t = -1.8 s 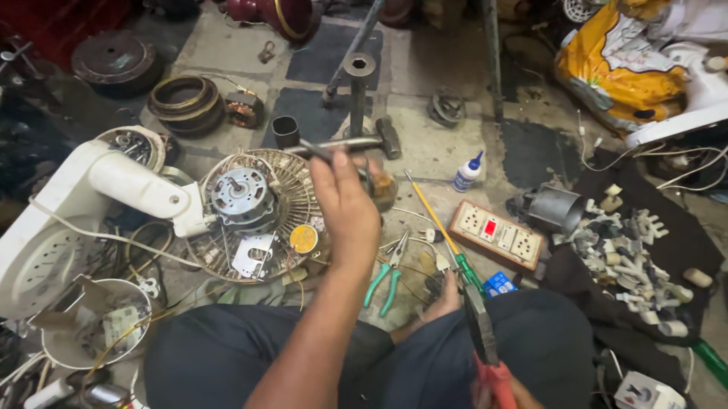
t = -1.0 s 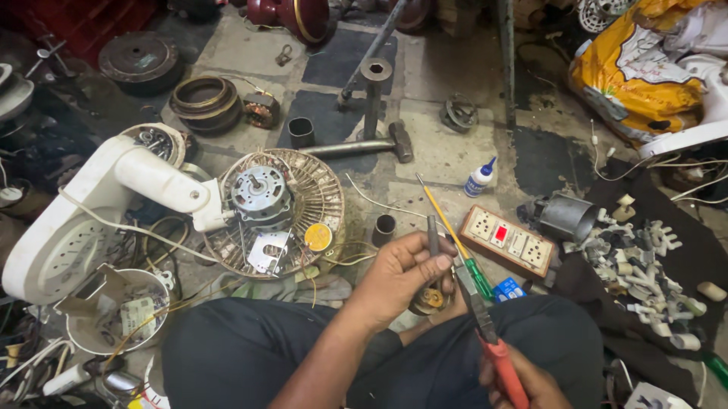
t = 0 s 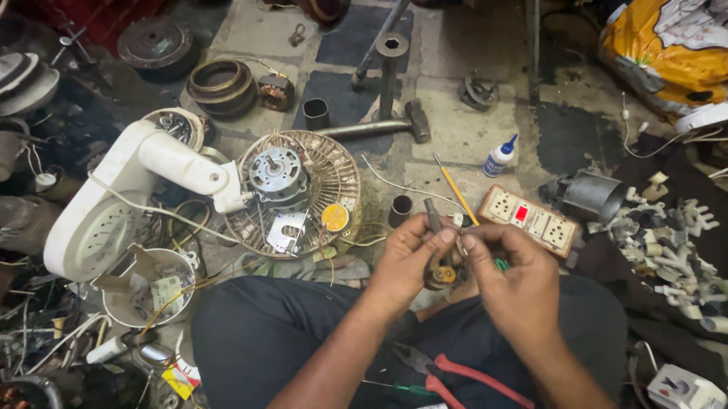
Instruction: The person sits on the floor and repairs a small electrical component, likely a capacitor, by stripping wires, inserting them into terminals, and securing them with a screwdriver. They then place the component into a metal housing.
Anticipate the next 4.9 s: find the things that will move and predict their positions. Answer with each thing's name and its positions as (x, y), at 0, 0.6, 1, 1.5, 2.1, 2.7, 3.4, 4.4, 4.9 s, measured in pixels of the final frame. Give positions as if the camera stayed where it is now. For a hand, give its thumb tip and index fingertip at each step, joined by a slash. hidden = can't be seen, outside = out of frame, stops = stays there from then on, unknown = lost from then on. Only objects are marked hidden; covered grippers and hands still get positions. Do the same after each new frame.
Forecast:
old tarnished round motor: (440, 274) (435, 265) (444, 274) hidden hidden (391, 285) stops
steel punch rod: (437, 225) (411, 214) (420, 217) hidden hidden hidden hidden hidden hidden
small round motor with yellow label: (334, 217) (334, 217) (334, 217) (334, 217) (334, 217) (376, 215) (388, 228) stops
small brown cam fitting: (445, 274) (437, 264) (448, 270) hidden hidden (467, 238) (439, 220) (429, 225) (429, 223)
left hand: (446, 235)/(451, 231) (410, 212)/(431, 224) (425, 218)/(440, 227) (410, 236)/(416, 239) (421, 270)/(404, 255) (381, 236)/(375, 198) (407, 256)/(405, 208) (405, 251)/(406, 216) (409, 251)/(413, 218)
right hand: (466, 240)/(466, 234) (496, 258)/(487, 243) (442, 287)/(441, 270) (542, 206)/(537, 203) (480, 249)/(478, 246) (480, 243)/(469, 237) (448, 231)/(441, 224) (440, 234)/(431, 225) (439, 231)/(432, 227)

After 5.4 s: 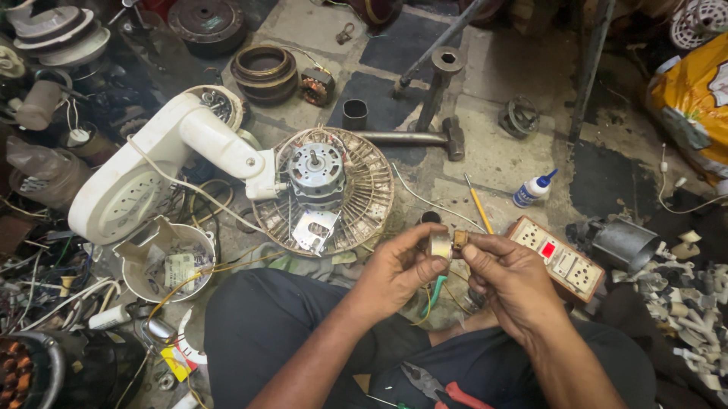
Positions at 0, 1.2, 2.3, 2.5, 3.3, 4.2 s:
small brown cam fitting: (461, 239) (446, 228) (436, 228) (440, 231) (436, 236) (440, 240)
left hand: (442, 263)/(448, 232) (433, 256)/(429, 225) (439, 264)/(422, 231) (445, 269)/(425, 232) (452, 275)/(423, 236) (444, 275)/(432, 241)
right hand: (471, 251)/(462, 242) (493, 272)/(483, 242) (474, 253)/(471, 249) (459, 247)/(460, 241) (452, 251)/(452, 249) (449, 249)/(448, 253)

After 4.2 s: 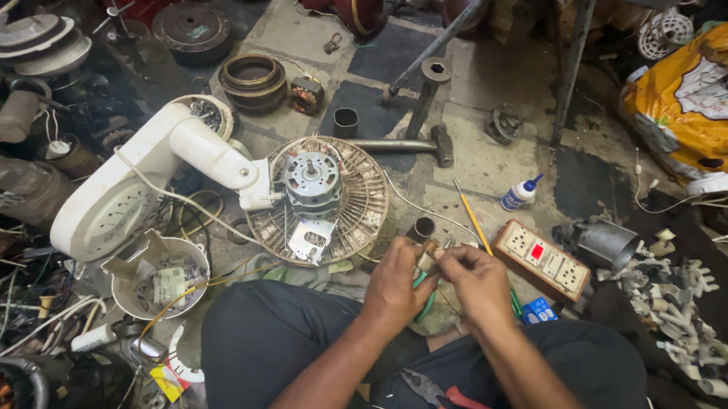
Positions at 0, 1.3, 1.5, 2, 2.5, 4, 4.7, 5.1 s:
small brown cam fitting: (431, 247) (438, 247) (437, 246) (441, 249) (437, 242) (436, 251) (438, 255) (443, 257)
left hand: (436, 281)/(424, 248) (437, 280)/(423, 251) (435, 280)/(422, 253) (441, 281)/(426, 252) (435, 276)/(421, 244) (420, 262)/(422, 244) stops
right hand: (440, 255)/(439, 259) (446, 262)/(454, 256) (446, 254)/(448, 259) (447, 253)/(447, 264) (455, 248)/(449, 263) (436, 263)/(437, 246) (451, 250)/(439, 261) (444, 256)/(444, 265)

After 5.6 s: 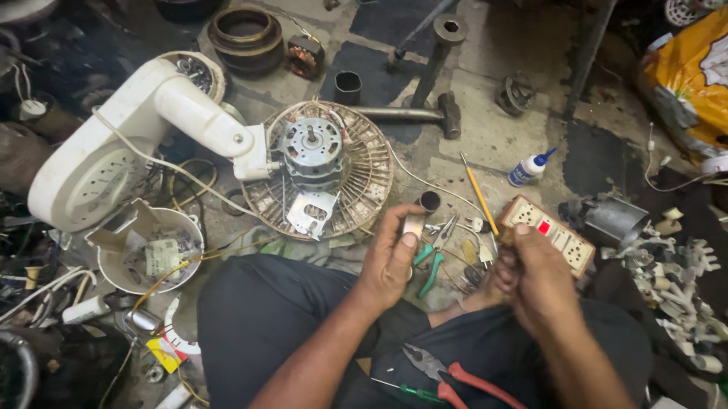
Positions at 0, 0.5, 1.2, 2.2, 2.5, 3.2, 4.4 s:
small round motor with yellow label: (412, 228) (422, 241) (424, 244) (429, 242) stops
left hand: (413, 235)/(418, 212) (420, 264)/(430, 217) (419, 266)/(436, 221) (431, 245)/(436, 221) (433, 243)/(437, 223) (435, 245)/(441, 228) (432, 243)/(440, 230)
right hand: (521, 225)/(507, 241) (478, 229)/(468, 244) (465, 236)/(459, 246) (472, 238)/(465, 248) (468, 242)/(456, 250) (466, 244)/(452, 246) (461, 243)/(447, 244)

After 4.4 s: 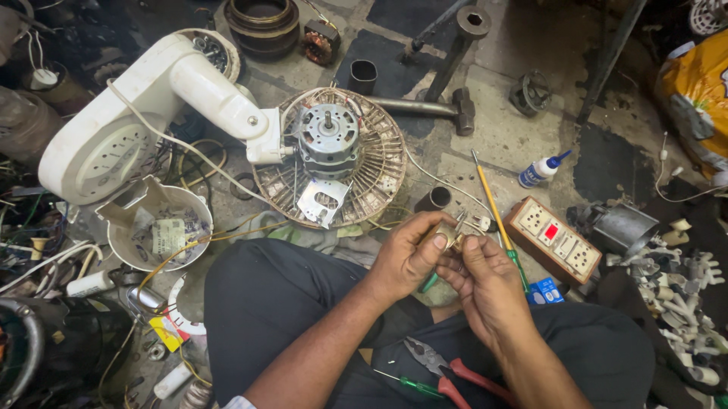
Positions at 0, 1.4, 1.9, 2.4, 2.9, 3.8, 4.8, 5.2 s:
small round motor with yellow label: (444, 237) (441, 243) (441, 242) (442, 240) (435, 237) (432, 235) (424, 233) (427, 231)
left hand: (444, 238)/(451, 225) (438, 243)/(444, 233) (442, 244)/(447, 231) (439, 240)/(445, 228) (436, 236)/(439, 222) (435, 234)/(438, 222) (437, 230)/(434, 219) (439, 223)/(434, 222)
right hand: (471, 240)/(456, 240) (464, 250)/(447, 245) (466, 249)/(449, 244) (474, 247)/(451, 242) (492, 276)/(482, 259) (465, 250)/(466, 244) (453, 249)/(456, 240) (449, 243)/(453, 232)

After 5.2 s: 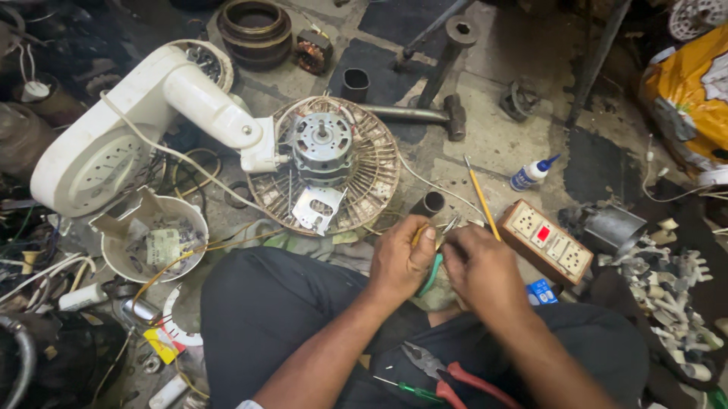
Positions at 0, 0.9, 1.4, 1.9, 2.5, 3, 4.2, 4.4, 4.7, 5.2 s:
red-handled pliers: (447, 375) (492, 353) (471, 224) (450, 208) (453, 211) (482, 217) (458, 192) (466, 196) (448, 208) (475, 243)
small round motor with yellow label: (423, 236) (413, 209) (412, 209) (410, 208) (412, 211) (430, 201) (415, 204) stops
left hand: (434, 228)/(430, 226) (412, 204)/(405, 194) (417, 207)/(403, 197) (416, 208)/(403, 199) (413, 205)/(403, 200) (434, 195)/(424, 189) (416, 205)/(404, 195) (415, 204)/(406, 193) (415, 204)/(407, 195) (402, 189)/(429, 204)
right hand: (445, 247)/(449, 237) (487, 370)/(473, 334) (450, 249)/(471, 204) (443, 239)/(448, 198) (446, 241)/(454, 196) (464, 245)/(483, 201) (443, 235)/(447, 189) (450, 232)/(459, 185) (439, 241)/(447, 196) (458, 253)/(467, 249)

